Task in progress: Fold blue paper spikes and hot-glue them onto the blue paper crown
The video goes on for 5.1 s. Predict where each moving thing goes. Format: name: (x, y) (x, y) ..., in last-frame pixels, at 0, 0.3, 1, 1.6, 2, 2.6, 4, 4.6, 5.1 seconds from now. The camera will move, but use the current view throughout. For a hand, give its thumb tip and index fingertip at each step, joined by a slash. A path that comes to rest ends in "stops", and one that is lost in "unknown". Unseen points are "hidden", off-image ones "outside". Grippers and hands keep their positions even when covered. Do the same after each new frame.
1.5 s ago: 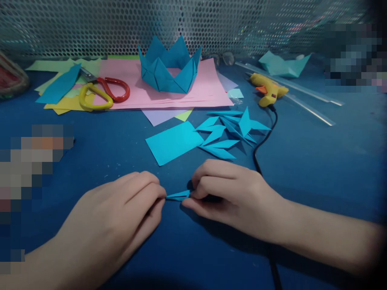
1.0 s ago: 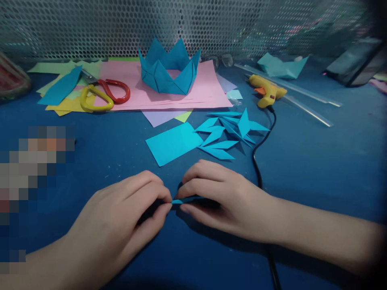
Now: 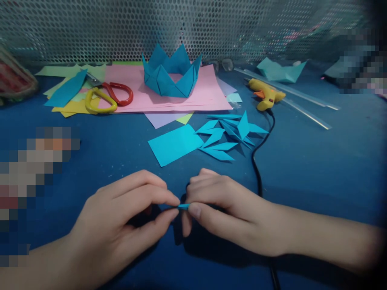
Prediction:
folded blue paper spike: (187, 206) (190, 210) (189, 229) (205, 240) (193, 222) (200, 233) (207, 233) (210, 143) (209, 145)
left hand: (167, 206)/(176, 209) (166, 210)/(178, 215) (151, 215)/(176, 227) (138, 228)/(171, 235) (148, 207)/(166, 218) (157, 231)/(176, 233) (142, 236)/(171, 229) (171, 195)/(176, 163) (168, 196)/(173, 158)
right hand: (186, 207)/(187, 238) (185, 214)/(187, 246) (179, 236)/outside (184, 240)/(229, 272) (192, 217)/(237, 240) (193, 226)/(228, 247) (187, 220)/(226, 245) (243, 110)/(202, 130) (205, 137)/(194, 121)

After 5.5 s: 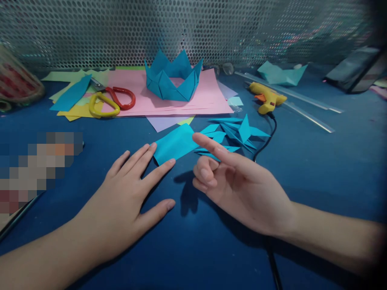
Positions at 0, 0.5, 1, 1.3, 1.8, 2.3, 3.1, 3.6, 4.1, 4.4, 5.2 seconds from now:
small blue paper rectangle: (176, 144) (178, 159) (180, 177) (173, 192) (177, 220) hidden hidden (183, 237) hidden (177, 216) (169, 188)
left hand: (167, 199)/(176, 162) (151, 172)/(153, 176) (158, 180)/(128, 198) (164, 177)/(144, 164) (170, 190)/(168, 165) (172, 199)/(167, 178) (181, 204)/(177, 186) (178, 192)/(164, 178) (172, 184)/(161, 173) (169, 183)/(155, 169) (163, 174)/(155, 156)
right hand: (207, 148)/(194, 137) (208, 163)/(209, 150) (192, 186)/(177, 172) (185, 201)/(174, 196) (178, 211)/(184, 181) (170, 210)/(184, 200) (176, 194)/(193, 205) (176, 194)/(204, 213) (174, 200)/(215, 220) (174, 202)/(210, 221) (181, 192)/(195, 215)

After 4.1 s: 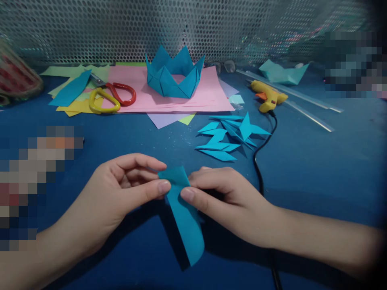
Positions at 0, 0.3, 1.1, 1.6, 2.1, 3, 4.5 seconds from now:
small blue paper rectangle: (184, 213) (181, 204) (172, 178) (176, 190) (175, 184) (169, 187) (168, 176)
left hand: (174, 178)/(163, 167) (171, 176)/(157, 164) (165, 168)/(157, 151) (155, 174)/(165, 194) (183, 208)/(185, 204) (183, 186)/(173, 193) (173, 185)/(157, 201)
right hand: (175, 193)/(216, 213) (175, 196)/(212, 214) (182, 186)/(197, 209) (190, 171)/(194, 150) (183, 181)/(206, 168) (183, 184)/(201, 174) (196, 164)/(186, 141)

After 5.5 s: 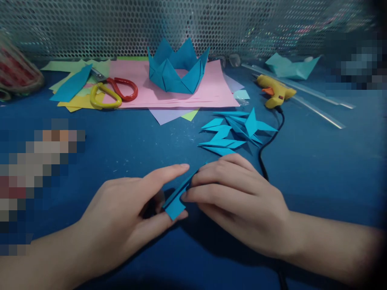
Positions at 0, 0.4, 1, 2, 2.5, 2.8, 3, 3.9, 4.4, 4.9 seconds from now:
small blue paper rectangle: (180, 193) (182, 187) (183, 188) (185, 181) (186, 183) (186, 182) (184, 180) (184, 182) (185, 183) (187, 188)
left hand: (183, 206)/(189, 170) (164, 190)/(187, 173) (169, 197)/(189, 176) (164, 197)/(185, 178) (161, 200)/(181, 187) unknown
right hand: (194, 192)/(184, 200) (188, 199)/(184, 205) (185, 199)/(191, 207) (184, 196)/(195, 205) (184, 196)/(195, 205) (183, 196)/(197, 204) (181, 195)/(193, 203) (183, 195)/(191, 201) (187, 191)/(192, 181) (189, 184)/(185, 186)

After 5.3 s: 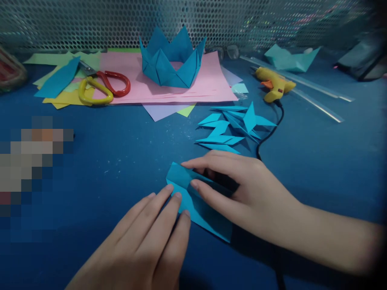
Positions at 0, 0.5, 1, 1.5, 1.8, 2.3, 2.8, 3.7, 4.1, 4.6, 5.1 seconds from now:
small blue paper rectangle: (201, 204) (204, 208) (207, 218) (208, 220) (208, 220) (208, 219) (209, 219) (210, 221) (211, 223) (206, 227) (212, 214)
left hand: (170, 241)/(188, 216) (167, 244)/(187, 223) (172, 241)/(187, 223) (173, 243)/(186, 212) (175, 243)/(179, 202) (179, 245)/(184, 205) (179, 245)/(184, 204) (177, 237)/(185, 194) (180, 235)/(186, 199) (178, 239)/(183, 201) (174, 245)/(187, 213)
right hand: (195, 180)/(180, 170) (188, 177)/(177, 167) (193, 183)/(182, 187) (204, 199)/(190, 196) (203, 197)/(188, 194) (204, 193)/(188, 192) (200, 195)/(187, 193) (203, 201)/(197, 202) (198, 193)/(215, 200) (190, 193)/(187, 190) (189, 184)/(188, 188)

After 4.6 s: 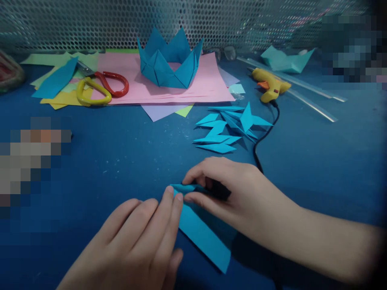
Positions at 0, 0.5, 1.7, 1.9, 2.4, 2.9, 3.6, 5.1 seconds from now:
small blue paper rectangle: (203, 224) (210, 211) (214, 214) (214, 216) (215, 216) (214, 216) (216, 217) (217, 213)
left hand: (177, 237)/(181, 200) (173, 242)/(185, 211) (173, 244)/(185, 224) (182, 243)/(183, 205) (183, 239)/(177, 193) (178, 235)/(179, 198) (176, 231)/(180, 194) (180, 231)/(187, 197)
right hand: (188, 192)/(185, 188) (187, 182)/(185, 186) (186, 185)/(186, 187) (189, 186)/(187, 190) (194, 186)/(187, 192) (196, 191)/(192, 198) (196, 194)/(196, 202) (207, 195)/(201, 198)

